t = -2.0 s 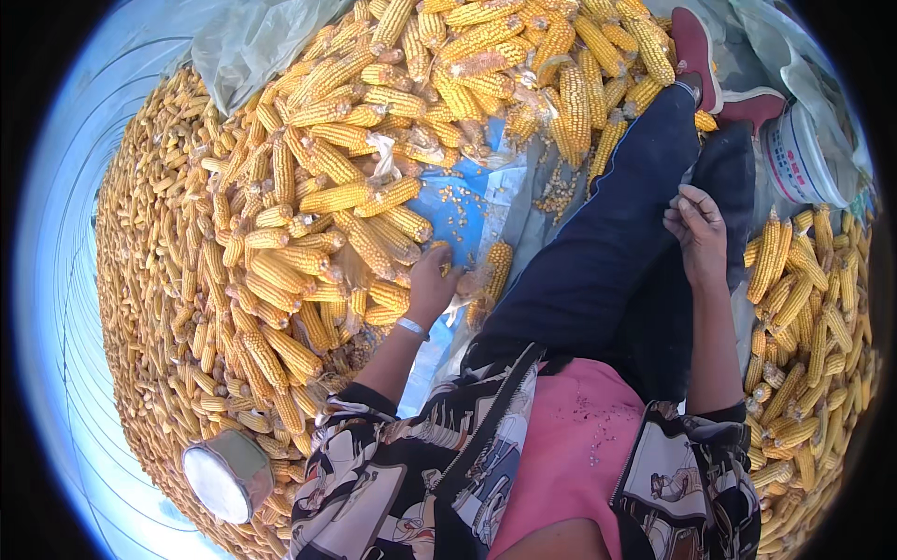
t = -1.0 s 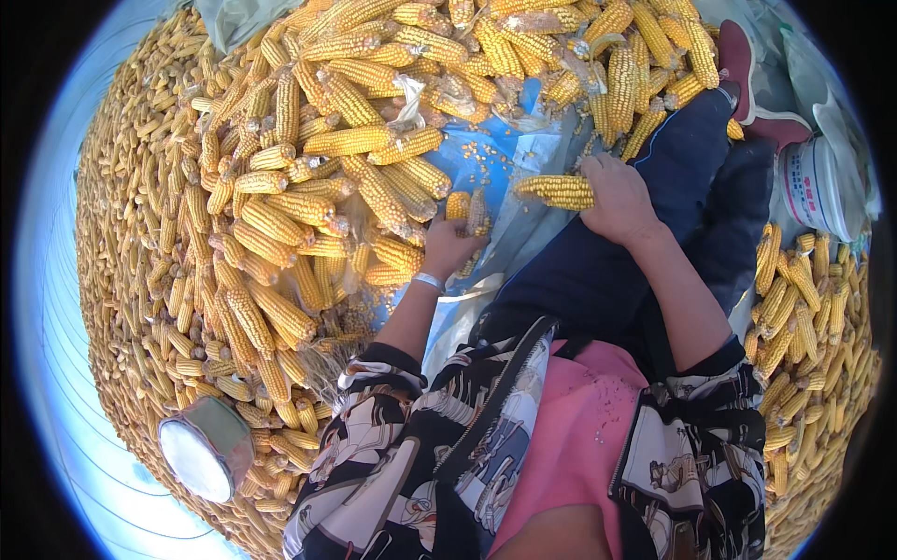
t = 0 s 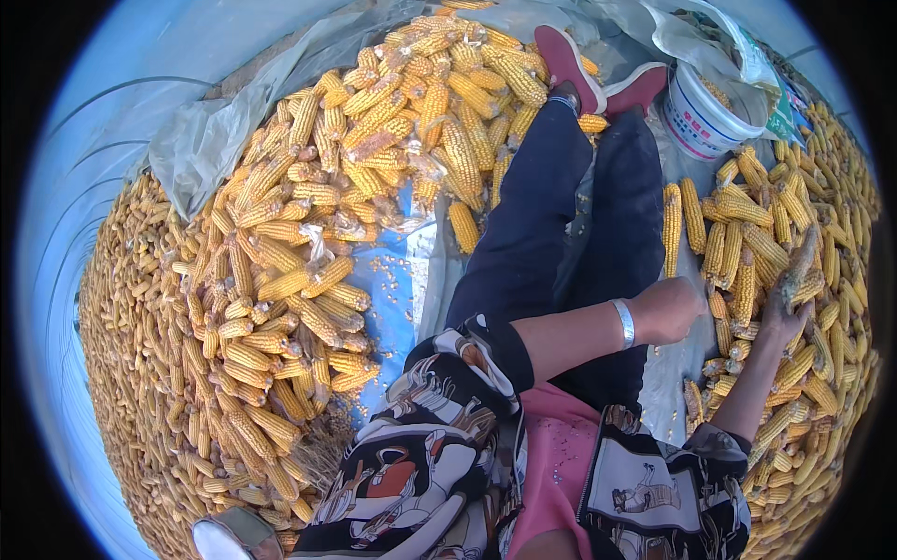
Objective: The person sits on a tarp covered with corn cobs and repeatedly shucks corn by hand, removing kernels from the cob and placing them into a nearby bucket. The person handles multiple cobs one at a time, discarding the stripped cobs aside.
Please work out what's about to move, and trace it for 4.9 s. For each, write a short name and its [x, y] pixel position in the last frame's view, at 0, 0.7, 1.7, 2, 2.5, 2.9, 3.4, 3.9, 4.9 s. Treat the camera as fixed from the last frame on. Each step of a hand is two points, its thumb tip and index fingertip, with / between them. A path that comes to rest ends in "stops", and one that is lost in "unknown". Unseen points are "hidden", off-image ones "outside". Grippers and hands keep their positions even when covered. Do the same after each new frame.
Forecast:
thick yellow corn cob: [461, 161] [458, 154] [602, 150] [824, 264] hidden hidden hidden hidden hidden
yellow corn cob: [478, 140] [475, 129] [586, 150] [819, 226] hidden hidden hidden hidden hidden
left hand: [686, 315]/[696, 311] [475, 184]/[469, 188] [614, 201]/[553, 136] [729, 244]/[733, 221] [484, 236]/[478, 237] [487, 275]/[488, 279] [353, 322]/[370, 319] [318, 329]/[320, 327] [371, 140]/[366, 122]
right hand: [807, 298]/[791, 277] [461, 148]/[497, 129] [637, 173]/[602, 157] [827, 274]/[806, 236] [676, 265]/[666, 256] [639, 273]/[641, 261] [614, 260]/[613, 250] [521, 218]/[528, 210] [442, 141]/[451, 123]

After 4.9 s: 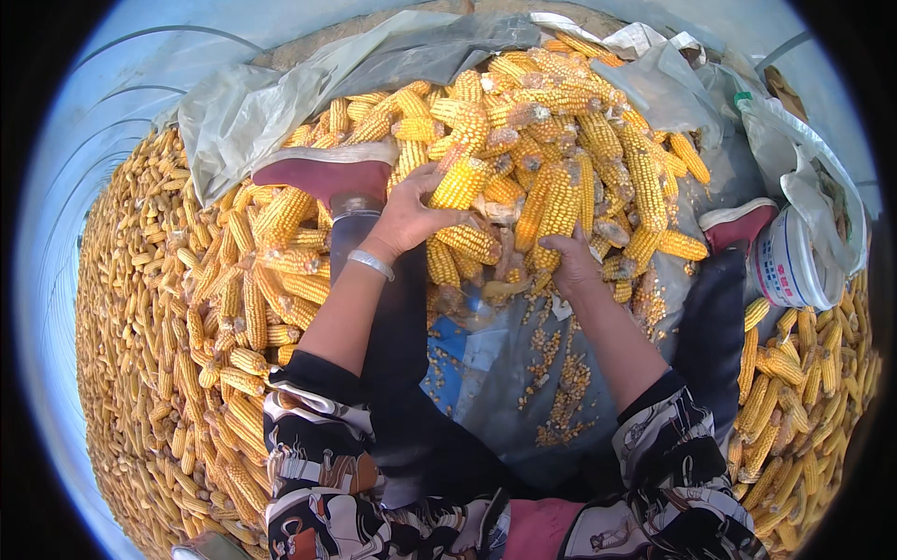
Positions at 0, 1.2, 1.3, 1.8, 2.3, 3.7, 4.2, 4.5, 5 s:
plump yellow corn cob: [460, 186] [570, 358] [571, 378] [748, 380] hidden hidden hidden hidden hidden
long corn cob with reddish tip: hidden [518, 265] [527, 277] [789, 310] hidden hidden hidden hidden hidden
pair of corn cobs with husk strip: [552, 207] [594, 321] [597, 341] [661, 449] [669, 440] hidden hidden hidden hidden
short corn cob with husk tail: hidden [562, 406] [562, 406] [562, 406] [562, 406] [540, 362] [535, 369] [578, 390] [619, 413]
small half-bare corn cob: hidden hidden hidden hidden hidden hidden [583, 329] [612, 346] [659, 374]
left hand: [461, 218]/[457, 185] [554, 361]/[560, 325] [552, 379]/[564, 346] [754, 396]/[762, 361] [663, 450]/[651, 415] [513, 378]/[542, 339] [549, 368]/[550, 347] [587, 377]/[586, 376] [591, 437]/[584, 433]
right hand: [545, 238]/[555, 210] [565, 397]/[573, 348] [567, 419]/[573, 369] [657, 469]/[650, 425] [636, 471]/[665, 435] [608, 345]/[605, 328] [586, 329]/[579, 313] [598, 373]/[576, 358] [611, 394]/[624, 372]

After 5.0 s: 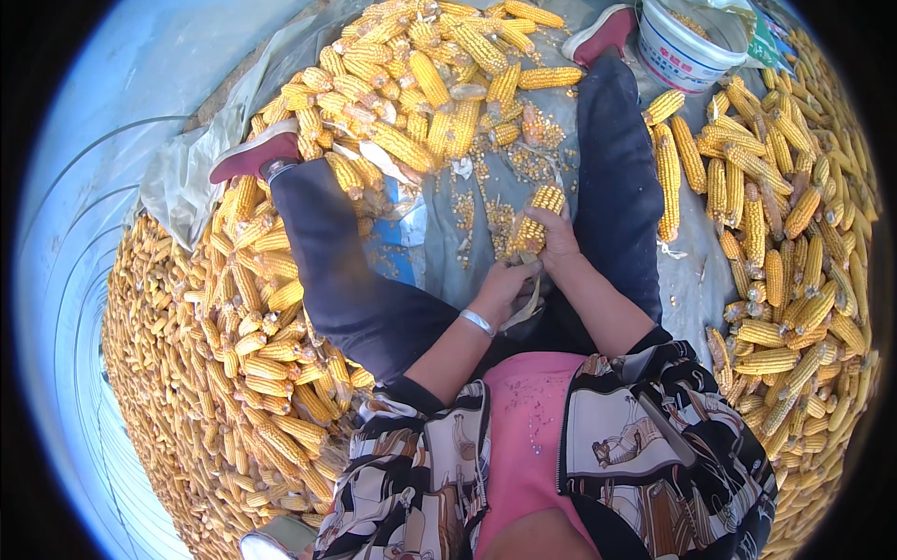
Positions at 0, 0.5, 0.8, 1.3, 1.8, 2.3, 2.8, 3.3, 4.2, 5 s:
short corn cob with husk tail: [537, 220] [660, 176] hidden hidden hidden hidden hidden hidden hidden hidden
small half-bare corn cob: [573, 179] [632, 185] hidden hidden hidden hidden hidden hidden hidden hidden
long yellow corn cob: [401, 147] [401, 147] [401, 147] [401, 130] [460, 138] [468, 146] [451, 170] [442, 157] [855, 152] hidden
handful of yellow corn cobs: [502, 87] [502, 87] [502, 87] [505, 84] [507, 119] [501, 147] [531, 148] [497, 138] [856, 157] hidden
left hand: [538, 263]/[536, 267] [521, 298]/[518, 287] [449, 202]/[433, 190] [432, 138]/[381, 149] [466, 166]/[451, 153] [477, 176]/[457, 162] [459, 175]/[466, 174] [442, 160]/[456, 160] [828, 175]/[812, 126] [433, 243]/[429, 235]
right hand: [529, 212]/[540, 193] [669, 159]/[658, 144] [815, 178]/[777, 156] [496, 99]/[528, 92] [530, 144]/[542, 122] [520, 188]/[519, 138] [544, 175]/[537, 161] [501, 163]/[496, 159] [857, 233]/[832, 193] [600, 163]/[599, 154]

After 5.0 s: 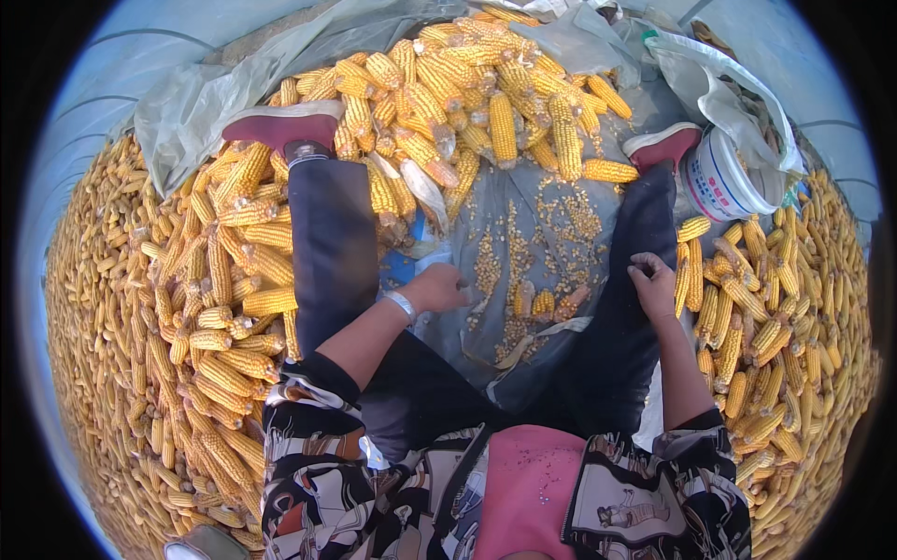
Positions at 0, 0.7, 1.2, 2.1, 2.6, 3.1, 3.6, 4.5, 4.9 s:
small corn cob in white husk: [425, 193] [425, 193] [462, 237] [460, 243] [533, 283] [557, 312] [788, 295] hidden hidden
small yellow corn cob: [502, 126] [503, 115] [519, 152] hidden hidden hidden hidden hidden hidden
corn cob with pinkish tip: [425, 155] [447, 173] [473, 211] hidden hidden hidden hidden hidden hidden
bunch of stubby corn cob pieces: [544, 302] [544, 302] [544, 302] [544, 302] [544, 302] [544, 302] [544, 302] [536, 302] [580, 303]
left hand: [447, 295]/[442, 284] [425, 179]/[424, 135] [464, 235]/[437, 230] [440, 243]/[446, 218] [527, 294]/[522, 283] [496, 269]/[505, 288] [502, 375]/[495, 359] [542, 321]/[538, 306] [584, 314]/[572, 260]
right hand: [630, 269]/[631, 260] [477, 165]/[493, 129] [518, 179]/[516, 175] [819, 339]/[798, 310] [539, 253]/[523, 244] [579, 261]/[568, 263] [814, 298]/[800, 291] [530, 296]/[536, 277] [594, 287]/[561, 276]

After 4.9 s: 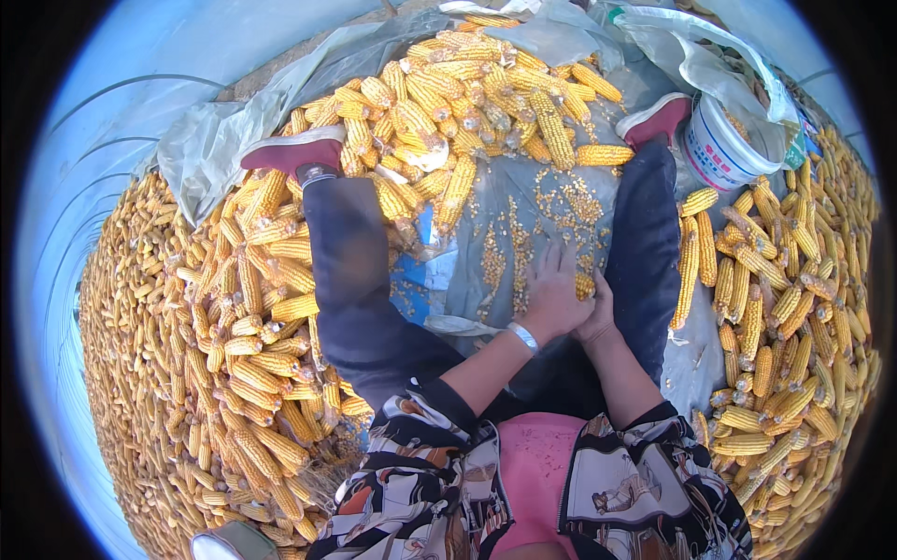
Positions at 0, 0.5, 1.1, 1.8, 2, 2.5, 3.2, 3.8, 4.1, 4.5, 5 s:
bunch of stubby corn cob pieces: [582, 286] [791, 294] hidden hidden hidden hidden hidden hidden hidden hidden hidden
long golden corn cob: hidden hidden hidden [439, 129] [466, 179] [497, 199] [530, 255] hidden hidden hidden hidden
handful of golden corn cobs: hidden hidden hidden [512, 147] [517, 223] [597, 229] [574, 249] hidden hidden hidden hidden
tapered yellow corn cob: [603, 155] [603, 155] [607, 161] [611, 166] [599, 224] hidden hidden hidden hidden hidden hidden
stubby orange corn cob: hidden hidden hidden hidden [505, 184] [558, 206] [558, 206] [558, 206] [558, 206] [550, 205] [554, 199]
left hand: [587, 297]/[568, 244] [643, 301]/[639, 242] [453, 122]/[424, 101] [452, 153]/[422, 125] [472, 212]/[452, 190] [503, 234]/[492, 228] [528, 286]/[522, 273] [737, 322]/[744, 289] [489, 226]/[480, 211] [473, 220]/[452, 203] [472, 229]/[461, 215]
right hand: [597, 269]/[564, 263] [806, 324]/[788, 259] [529, 122]/[540, 100] [516, 168]/[532, 147] [519, 241]/[536, 220] [590, 231]/[606, 231] [574, 266]/[571, 252] [814, 269]/[795, 249] [623, 216]/[624, 203] [563, 221]/[564, 206] [571, 216]/[557, 197]

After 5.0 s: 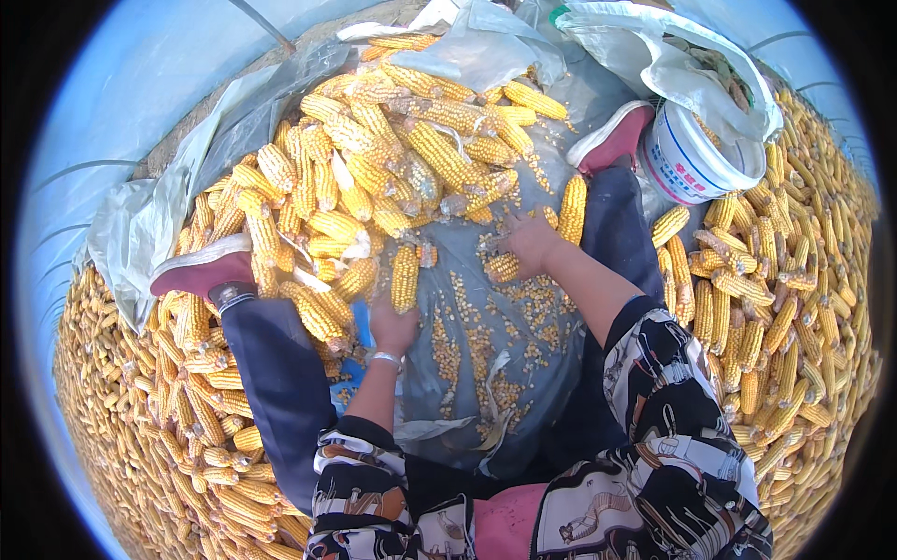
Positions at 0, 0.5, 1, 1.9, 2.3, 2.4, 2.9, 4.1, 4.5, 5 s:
slender yellow corn cob: [404, 279] [491, 247] [542, 204] hidden hidden hidden hidden hidden hidden hidden
stubby orange corn cob: [503, 266] [575, 244] [570, 261] hidden hidden hidden hidden hidden hidden hidden
small corn cob with pale end: [537, 220] [574, 201] [560, 220] hidden hidden hidden hidden hidden hidden hidden
left hand: [415, 310]/[400, 294] [484, 281]/[471, 263] [538, 232]/[537, 228] [489, 339]/[481, 303] [365, 367]/[357, 335] [361, 378]/[352, 349] [368, 374]/[355, 363] [387, 246]/[376, 236] [387, 135]/[328, 124] [453, 223]/[418, 177]
right hand: [526, 276]/[505, 253] [568, 195]/[567, 197] [560, 208]/[543, 223] [697, 319]/[698, 305] [613, 242]/[635, 215] [593, 237]/[612, 204] [610, 277]/[615, 251] [542, 210]/[546, 186] [431, 166]/[454, 98] [468, 232]/[503, 172]

